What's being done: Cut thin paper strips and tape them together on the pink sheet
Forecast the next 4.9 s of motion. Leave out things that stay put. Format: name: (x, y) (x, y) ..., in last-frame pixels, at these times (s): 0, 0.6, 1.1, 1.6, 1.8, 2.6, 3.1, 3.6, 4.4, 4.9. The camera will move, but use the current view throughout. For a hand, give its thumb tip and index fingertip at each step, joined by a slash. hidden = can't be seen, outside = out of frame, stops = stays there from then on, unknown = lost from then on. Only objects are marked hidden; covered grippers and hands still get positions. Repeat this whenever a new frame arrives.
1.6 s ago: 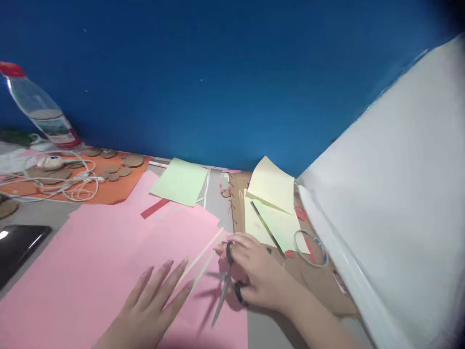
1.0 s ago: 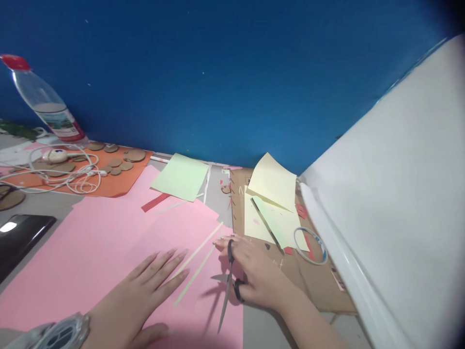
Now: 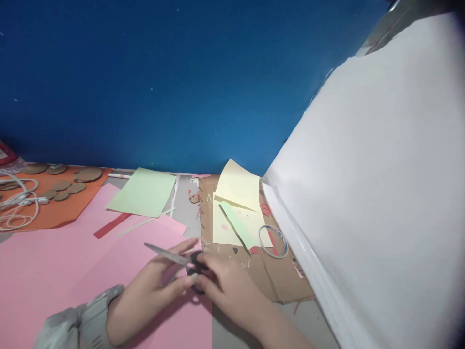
black-handled scissors: (182, 261) (232, 229) stops
thin yellow paper strip: (165, 271) (165, 271) (166, 277) (164, 284) (163, 287) (172, 289) (174, 292) stops
thin green paper strip: (168, 287) (168, 287) (168, 287) (180, 287) (182, 285) (183, 288) (178, 292) stops
left hand: (192, 271)/(196, 240) (176, 293)/(190, 254) (181, 287)/(189, 245) (186, 295)/(189, 241) (186, 301)/(187, 240) (180, 280)/(191, 241) (183, 290)/(190, 242) unknown
right hand: (200, 275)/(195, 272) (242, 237)/(239, 238) (202, 271)/(196, 253) (189, 292)/(184, 259) (191, 290)/(187, 257) (193, 289)/(190, 256) (190, 286)/(188, 253) (190, 282)/(187, 254) (190, 284)/(187, 258) (189, 292)/(184, 262)

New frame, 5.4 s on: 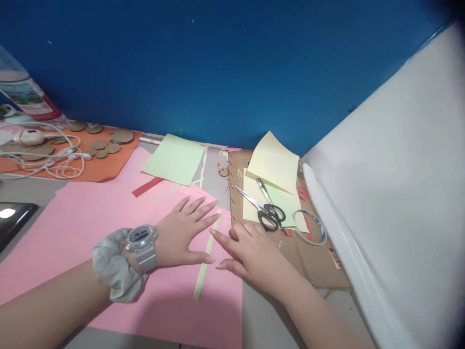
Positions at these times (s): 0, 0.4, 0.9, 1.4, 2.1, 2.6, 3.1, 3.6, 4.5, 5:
thin roll of white tape: (310, 227) (310, 227) (310, 227) (310, 227) (312, 183) (204, 203) (201, 211) (195, 208) stops
right hand: (218, 265)/(212, 232) (217, 270)/(211, 235) (218, 266)/(212, 234) (265, 216)/(261, 218) (304, 205)/(302, 205) (216, 218)/(208, 217) (217, 222)/(205, 207) (214, 223)/(203, 207) (216, 220)/(212, 212) (215, 222)/(212, 211)

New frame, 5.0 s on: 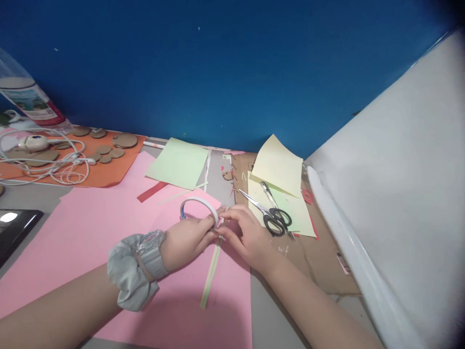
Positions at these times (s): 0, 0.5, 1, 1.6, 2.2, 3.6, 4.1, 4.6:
thin roll of white tape: (199, 214) (199, 215) (200, 215) (193, 211) (192, 213) (185, 219) (185, 215) (188, 213)
left hand: (215, 229)/(215, 227) (213, 229)/(216, 224) (213, 229)/(214, 228) (213, 225)/(216, 216) (211, 224)/(218, 205) (202, 214)/(209, 205) (207, 214)/(212, 200) (215, 235)/(201, 236)
right hand: (222, 228)/(219, 217) (220, 228)/(222, 224) (220, 230)/(221, 223) (223, 226)/(227, 231) (225, 220)/(228, 221) (235, 207)/(239, 218) (240, 205)/(240, 217) (239, 205)/(238, 210)

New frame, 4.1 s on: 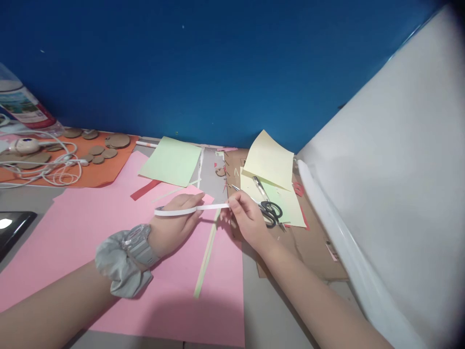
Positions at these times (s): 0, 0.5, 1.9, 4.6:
thin roll of white tape: (177, 210) (179, 208) (184, 212) (216, 320)
left hand: (199, 209)/(204, 196) (206, 228)/(194, 231) (203, 218)/(192, 231) (227, 291)/(228, 318)
right hand: (230, 199)/(231, 210) (228, 199)/(229, 204) (232, 192)/(232, 197) (222, 207)/(224, 210)

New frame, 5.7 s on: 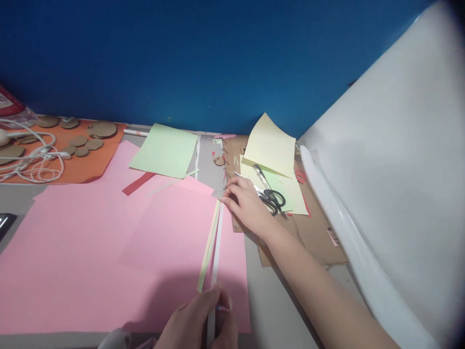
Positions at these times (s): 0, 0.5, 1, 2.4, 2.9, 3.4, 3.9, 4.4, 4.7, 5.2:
black-handled scissors: (262, 195) (262, 195) (262, 195) (262, 195) (262, 195) (262, 195) (262, 195) (262, 195) (261, 194) (229, 197)
thin roll of white tape: (219, 314) (220, 316) (222, 316) (208, 338) (216, 348) (164, 215) (166, 207) (170, 206) (170, 206) (164, 200)
right hand: (222, 198)/(225, 201) (223, 195)/(225, 202) (228, 189)/(223, 202) (221, 201)/(224, 203) (225, 197)/(228, 201) (273, 178)/(270, 182) (265, 176)/(262, 177) (320, 164)/(311, 170) (273, 205)/(270, 204) (233, 204)/(228, 195)

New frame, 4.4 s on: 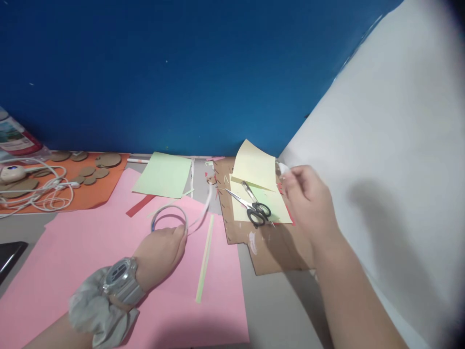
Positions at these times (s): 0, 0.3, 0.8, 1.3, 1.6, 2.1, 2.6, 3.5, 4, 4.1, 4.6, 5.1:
black-handled scissors: (249, 207) (248, 207) (220, 211) (204, 227) (206, 231) (206, 232) (205, 233) (207, 237) (206, 236) (206, 234) (206, 235) (206, 230)
left hand: (180, 235)/(178, 243) (183, 235)/(180, 243) (170, 230)/(174, 245) (169, 231)/(171, 248) (174, 240)/(176, 255) (179, 242)/(179, 256) (178, 241)/(179, 254) (179, 232)/(177, 250) (179, 230)/(177, 249) (181, 230)/(178, 248) (179, 231)/(177, 248) (177, 228)/(174, 247)
right hand: (285, 181)/(281, 185) (260, 217)/(258, 216) (224, 218)/(220, 210) (222, 240)/(214, 230) (223, 248)/(215, 236) (222, 250)/(213, 236) (220, 249)/(213, 235) (222, 244)/(219, 233) (220, 244)/(219, 233) (220, 243)/(219, 232) (220, 244)/(217, 231) (219, 239)/(217, 224)

